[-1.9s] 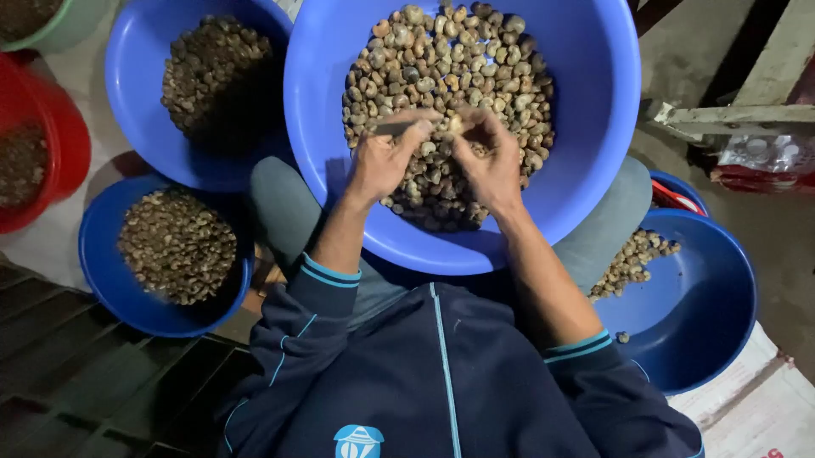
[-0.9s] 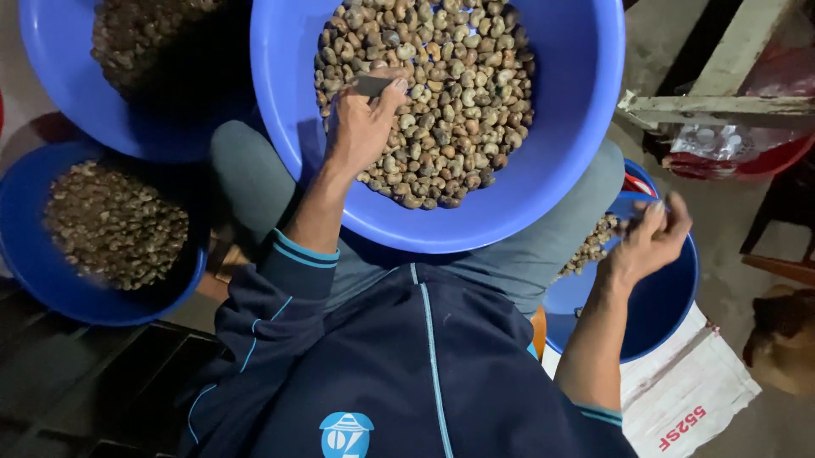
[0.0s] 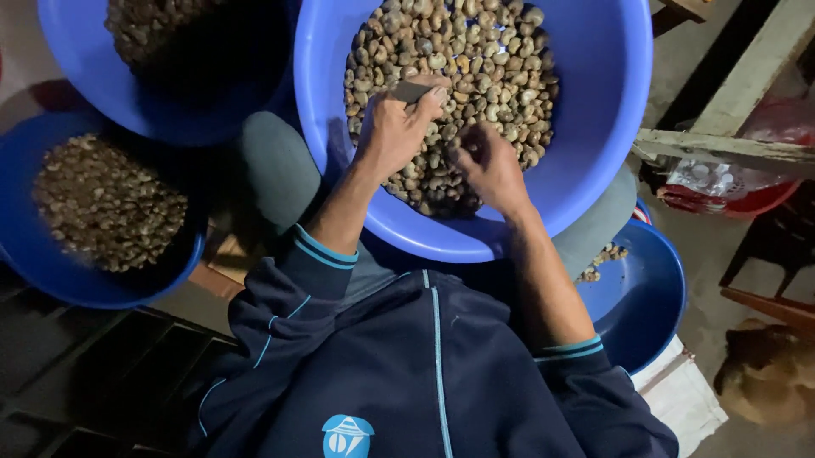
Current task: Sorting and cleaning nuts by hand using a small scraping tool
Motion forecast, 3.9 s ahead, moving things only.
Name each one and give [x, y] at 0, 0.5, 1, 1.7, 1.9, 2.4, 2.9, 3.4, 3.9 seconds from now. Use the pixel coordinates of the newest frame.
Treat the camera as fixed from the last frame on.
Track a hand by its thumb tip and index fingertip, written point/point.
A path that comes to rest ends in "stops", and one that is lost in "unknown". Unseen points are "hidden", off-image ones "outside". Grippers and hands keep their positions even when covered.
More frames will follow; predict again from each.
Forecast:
small dark scraping blade: [414, 92] [423, 103] [426, 113] [425, 118] [426, 118] [426, 115] [407, 98] [408, 100] [426, 101]
cashew nut: hidden [475, 109] [473, 114] [474, 118] [474, 118] [474, 117] [668, 225] hidden hidden
left hand: [434, 101]/[443, 82] [453, 104]/[466, 93] [463, 117]/[472, 109] [461, 117]/[475, 109] [462, 117]/[476, 107] [458, 116]/[471, 104] [436, 103]/[445, 109] [433, 102]/[443, 89] [447, 105]/[454, 92]
right hand: [458, 154]/[464, 137] [480, 117]/[476, 95] [466, 124]/[471, 96] [464, 128]/[469, 105] [465, 129]/[468, 110] [470, 130]/[467, 107] [661, 225]/[669, 217] [667, 219]/[683, 207] [485, 164]/[484, 131]

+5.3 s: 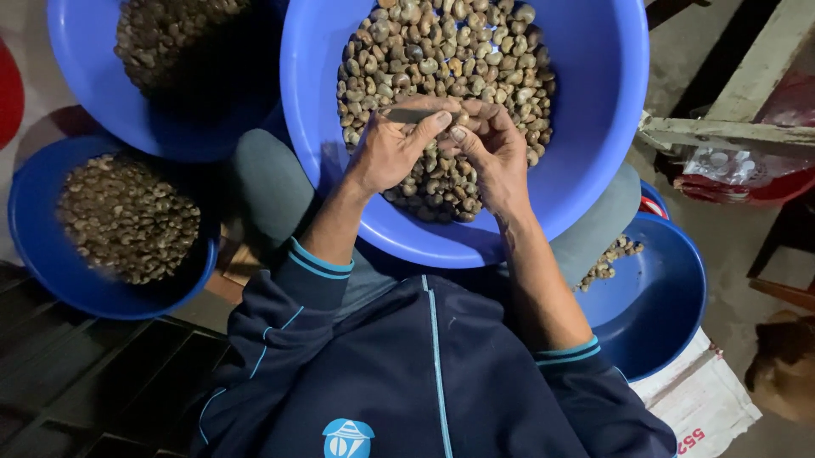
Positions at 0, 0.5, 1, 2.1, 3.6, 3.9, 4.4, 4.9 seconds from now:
left hand: [451, 117]/[465, 106] [444, 121]/[456, 113] [444, 121]/[454, 117] [428, 109]/[436, 91] [446, 122]/[459, 113] [450, 122]/[464, 115] [450, 121]/[466, 117] [445, 119]/[457, 112]
right hand: [457, 128]/[463, 106] [457, 128]/[465, 105] [457, 134]/[472, 112] [567, 156]/[577, 133] [458, 135]/[471, 104] [461, 137]/[468, 108] [459, 137]/[469, 113] [460, 140]/[474, 120]

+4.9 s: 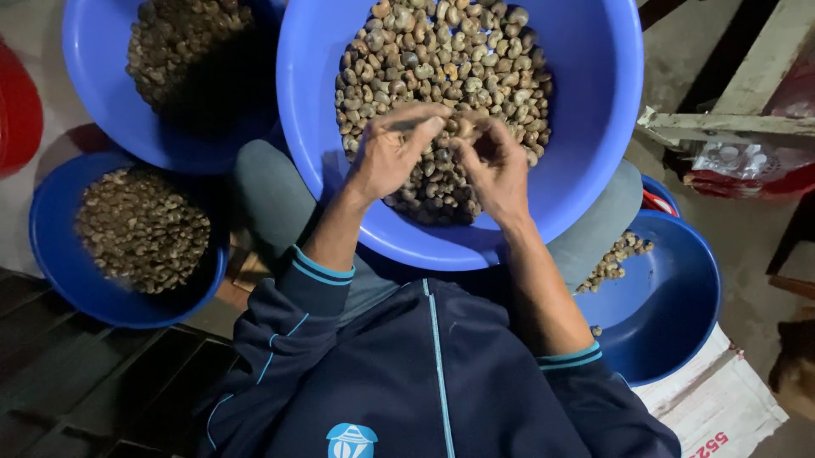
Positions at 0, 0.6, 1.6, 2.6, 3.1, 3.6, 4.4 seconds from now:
small dark scraping blade: [406, 125] [392, 111] [400, 107] [412, 127] [417, 133] [380, 123] [369, 137]
cashew nut: hidden hidden hidden [459, 133] [459, 137] [669, 217] hidden
left hand: [435, 121]/[447, 113] [413, 115]/[427, 104] [422, 107]/[428, 99] [439, 127]/[453, 112] [442, 135]/[458, 130] [412, 123]/[420, 134] [403, 139]/[407, 129]
right hand: [452, 141]/[464, 120] [633, 249]/[642, 244] [427, 168]/[429, 149] [458, 131]/[453, 115] [453, 146]/[447, 121] [656, 214]/[674, 202] [626, 191]/[642, 172]

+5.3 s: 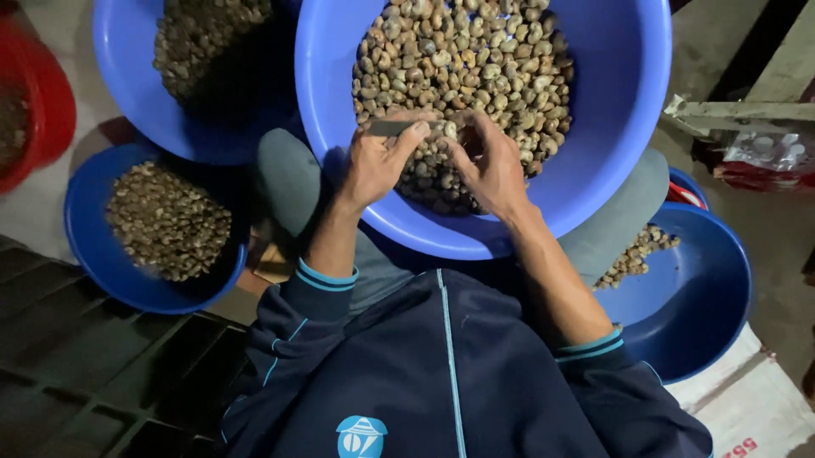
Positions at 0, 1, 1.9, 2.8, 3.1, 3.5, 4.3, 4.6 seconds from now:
small dark scraping blade: [395, 127] [398, 142] [402, 144] [387, 132] [393, 133] [399, 129] [399, 136] [402, 138]
left hand: [420, 126]/[432, 118] [433, 141]/[446, 134] [434, 141]/[445, 132] [417, 133]/[425, 119] [421, 131]/[429, 124] [425, 127]/[432, 120] [429, 136]/[444, 127] [430, 139]/[444, 129]
right hand: [441, 139]/[456, 123] [443, 143]/[454, 121] [446, 139]/[451, 125] [664, 234]/[670, 231] [691, 232]/[701, 226] [484, 174]/[488, 156] [459, 151]/[454, 128] [457, 152]/[454, 130]

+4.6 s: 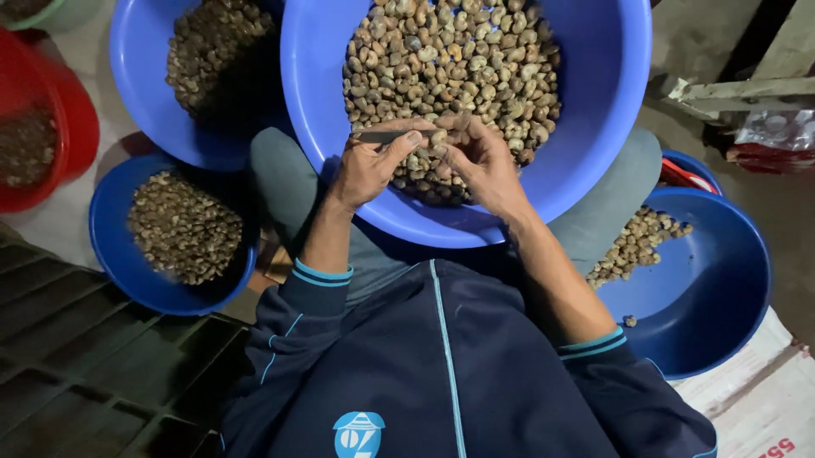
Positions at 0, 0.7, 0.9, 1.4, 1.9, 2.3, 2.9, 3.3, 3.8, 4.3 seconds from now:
small dark scraping blade: [386, 136] [385, 138] [387, 141] [388, 146] [376, 131] [372, 133] [364, 128] [375, 128] [395, 142] [391, 146]
cashew nut: [438, 137] [436, 142] [436, 140] [435, 147] [710, 182] hidden hidden hidden hidden hidden
left hand: [413, 135]/[428, 124] [417, 137]/[427, 128] [419, 140]/[432, 134] [421, 141]/[434, 135] [411, 129]/[421, 129] [407, 123]/[415, 107] [390, 117]/[393, 98] [401, 119]/[407, 101] [422, 137]/[435, 122] [420, 139]/[433, 122]
right hand: [442, 146]/[438, 125] [443, 153]/[437, 126] [443, 148]/[438, 122] [439, 150]/[435, 127] [693, 192]/[726, 170] [691, 234]/[714, 226] [404, 166]/[394, 148] [439, 168]/[435, 147] [444, 144]/[435, 134] [444, 144]/[440, 123]

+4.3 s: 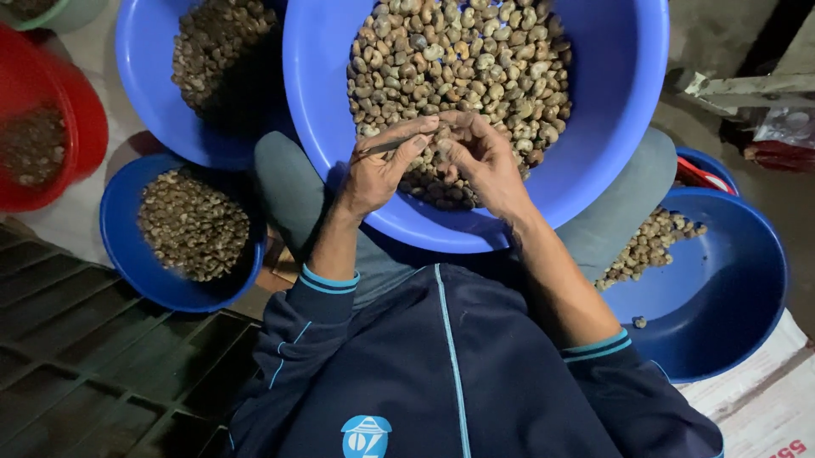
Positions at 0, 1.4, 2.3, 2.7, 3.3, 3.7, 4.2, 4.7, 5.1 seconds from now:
small dark scraping blade: [391, 145] [386, 147] [394, 132] [382, 127] [372, 133] [380, 140] [383, 146] [379, 143] [372, 137]
cashew nut: hidden hidden hidden [692, 178] [438, 121] [434, 128] [439, 126] [439, 131] [468, 131]
left hand: [420, 137]/[433, 119] [417, 136]/[431, 124] [424, 120]/[430, 116] [410, 120]/[415, 107] [401, 124]/[415, 111] [411, 128]/[425, 114] [418, 135]/[431, 120] [418, 134]/[428, 121] [411, 127]/[424, 129]
right hand: [445, 142]/[441, 120] [443, 147]/[443, 120] [686, 250]/[674, 254] [680, 188]/[707, 159] [442, 130]/[440, 114] [447, 133]/[440, 123] [442, 139]/[439, 119] [440, 142]/[437, 116] [465, 137]/[469, 118]

